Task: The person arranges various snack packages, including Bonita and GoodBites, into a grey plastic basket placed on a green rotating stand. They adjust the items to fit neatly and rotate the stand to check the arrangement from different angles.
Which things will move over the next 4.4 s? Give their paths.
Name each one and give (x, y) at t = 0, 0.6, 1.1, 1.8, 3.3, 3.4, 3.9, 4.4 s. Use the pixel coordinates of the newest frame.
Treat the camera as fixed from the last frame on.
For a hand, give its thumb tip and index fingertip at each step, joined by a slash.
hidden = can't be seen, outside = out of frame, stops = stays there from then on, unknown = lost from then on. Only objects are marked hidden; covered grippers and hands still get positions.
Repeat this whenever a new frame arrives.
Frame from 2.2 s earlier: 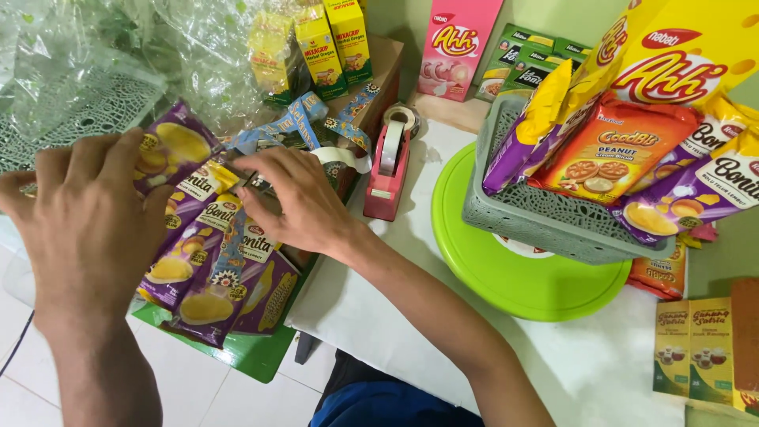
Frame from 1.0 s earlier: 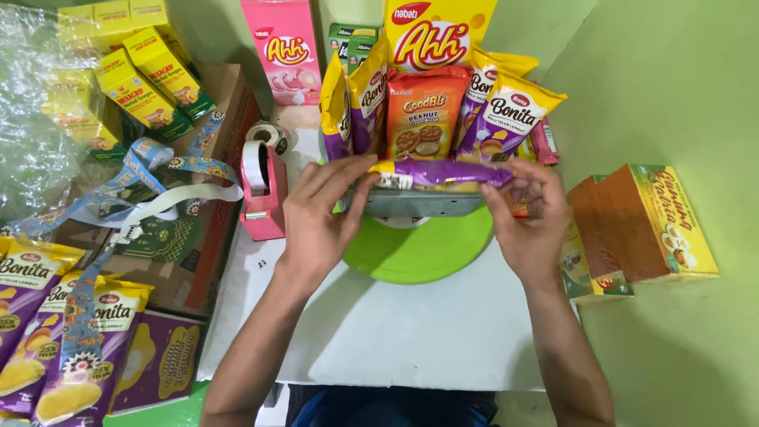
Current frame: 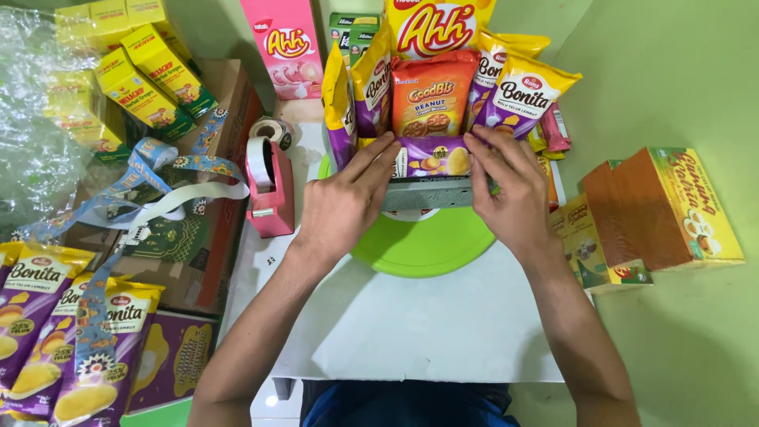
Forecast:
left hand: (386, 167)/(400, 145) (386, 171)/(399, 146) (385, 168)/(400, 150) (370, 189)/(380, 179) (290, 226)/(222, 195) (290, 225)/(222, 194) (290, 225)/(221, 193) (291, 231)/(218, 194)
right hand: (478, 155)/(465, 135) (478, 158)/(473, 135) (477, 160)/(471, 142) (480, 167)/(473, 155) (265, 199)/(276, 175) (263, 198)/(276, 176) (263, 204)/(279, 183) (270, 216)/(286, 201)

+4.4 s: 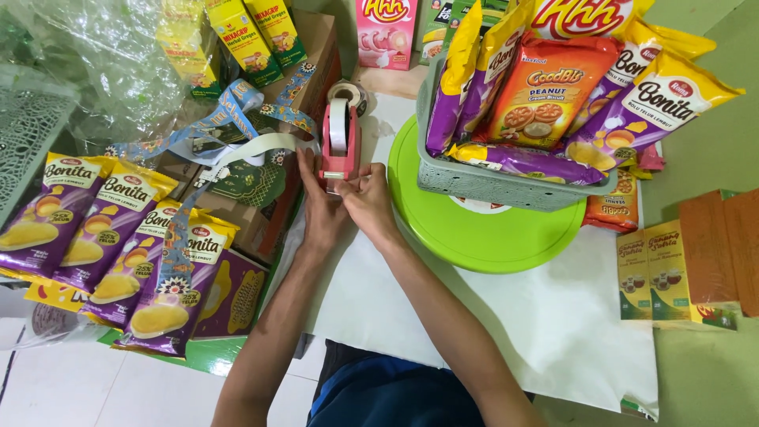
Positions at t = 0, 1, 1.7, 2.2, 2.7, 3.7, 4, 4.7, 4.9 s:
purple and yellow Bonita snack pack: (525, 164) (525, 164) (525, 164) (525, 164) (525, 164) (536, 168) (537, 163) (544, 161) (537, 162)
small piece of clear tape: (334, 185) (332, 189) (335, 189) (338, 191) (363, 216) hidden hidden hidden hidden
left hand: (354, 200)/(295, 149) (340, 191)/(302, 149) (348, 204)/(298, 151) (346, 208)/(301, 153) (363, 210)/(307, 152) (493, 177)/(508, 154) (516, 177)/(516, 156) (501, 175)/(509, 160) (504, 171)/(511, 161)
right hand: (338, 181)/(355, 169) (323, 190)/(329, 197) (333, 188)/(334, 195) (334, 193)/(333, 199) (361, 227)/(361, 230) (549, 232)/(539, 219) (562, 207)/(546, 197) (550, 201)/(533, 197) (540, 202)/(524, 201)

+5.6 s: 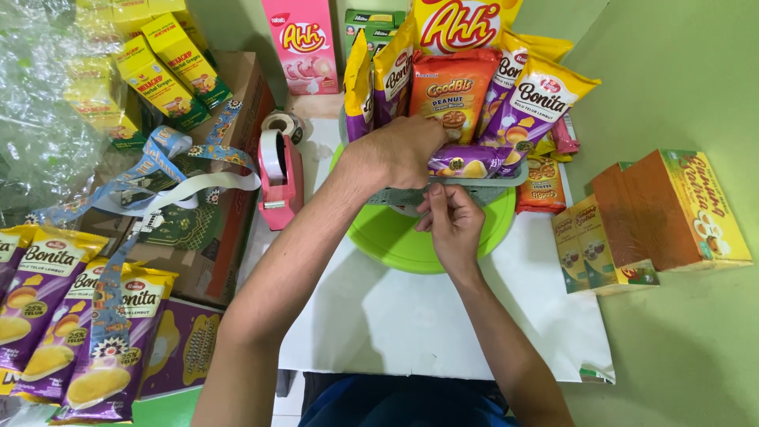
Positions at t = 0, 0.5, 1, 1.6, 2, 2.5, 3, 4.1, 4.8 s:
left hand: (421, 171)/(430, 163) (423, 172)/(431, 163) (420, 175)/(427, 164) (422, 176)/(428, 167) (417, 176)/(425, 163) (418, 177)/(425, 159) (425, 182)/(433, 156) (400, 168)/(425, 129) (395, 157)/(405, 149)
right hand: (436, 187)/(426, 198) (435, 180)/(425, 197) (430, 184)/(422, 194) (433, 182)/(424, 195) (429, 178)/(420, 200) (425, 198)/(426, 215) (438, 188)/(432, 185) (490, 180)/(516, 151) (491, 165)/(494, 149)

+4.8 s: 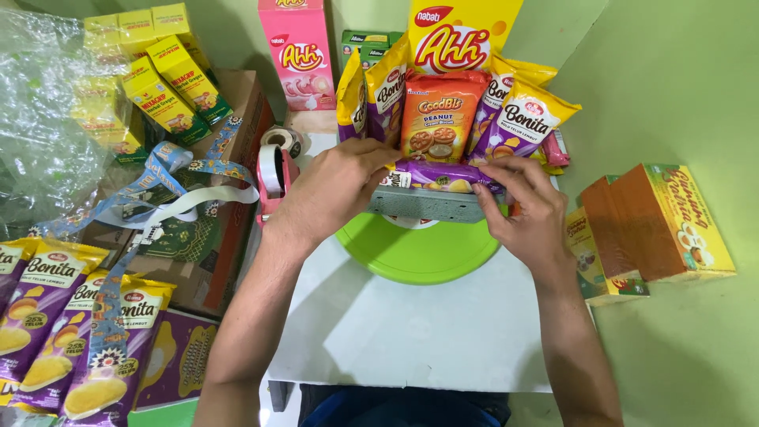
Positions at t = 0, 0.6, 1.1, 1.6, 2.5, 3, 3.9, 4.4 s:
left hand: (385, 174)/(395, 166) (369, 178)/(385, 172) (326, 188)/(299, 159) (338, 188)/(312, 156) (309, 211)/(267, 164) (168, 250)/(104, 205) outside (29, 292)/outside
right hand: (477, 181)/(480, 166) (506, 187)/(507, 173) (530, 196)/(542, 180) (514, 211)/(527, 196) (302, 191)/(296, 175) (170, 200)/(139, 171) (70, 255)/(57, 245) (98, 299)/(98, 309)

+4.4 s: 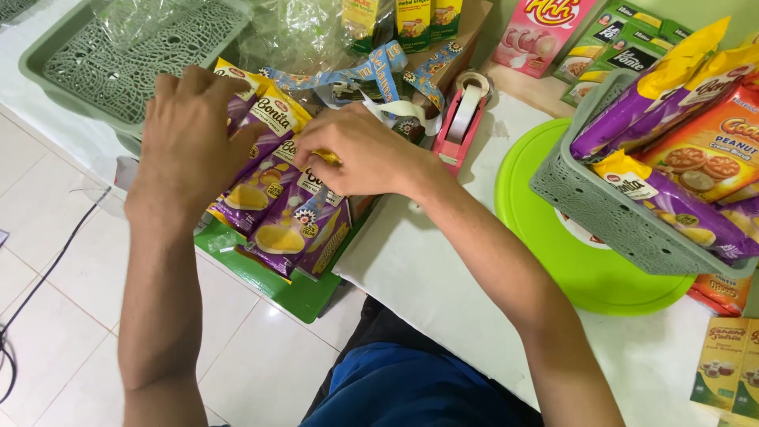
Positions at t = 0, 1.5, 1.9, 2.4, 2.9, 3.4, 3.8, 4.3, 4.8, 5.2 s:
purple and yellow Bonita snack pack: (672, 206) (672, 206) (672, 206) (672, 206) (672, 206) (672, 206) (672, 206) (672, 206) (672, 206) (694, 216)
purple and yellow Bonita snack pack: (299, 217) (299, 217) (299, 217) (303, 217) (306, 213) (469, 154) (541, 158) (694, 271) outside outside
left hand: (261, 130)/(243, 84) (286, 176)/(288, 164) (289, 177)/(287, 166) (281, 169)/(285, 156) (280, 173)/(282, 150) (300, 166)/(301, 145) (499, 232)/(449, 131) (622, 266)/(643, 210) outside (682, 214)/(690, 189)
right hand: (307, 164)/(300, 172) (317, 175)/(320, 143) (371, 134)/(351, 146) (320, 180)/(340, 175) (340, 176)/(346, 171) (503, 101)/(512, 73) (594, 119)/(599, 97) (727, 297)/(756, 260) outside (751, 168)/outside

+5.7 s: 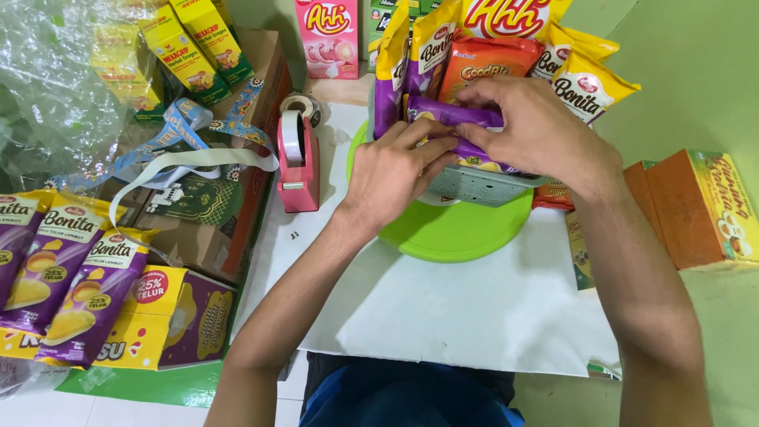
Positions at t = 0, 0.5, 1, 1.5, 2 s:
purple and yellow Bonita snack pack: (471, 155) (470, 157) (467, 155) (465, 152) (455, 150)
left hand: (455, 153)/(455, 139) (452, 151)/(455, 139) (449, 150)/(450, 141) (442, 152)/(445, 132) (446, 152)/(448, 110)
right hand: (465, 128)/(457, 98) (471, 124)/(455, 111) (469, 125)/(458, 102) (501, 118)/(483, 94) (475, 163)/(480, 122)

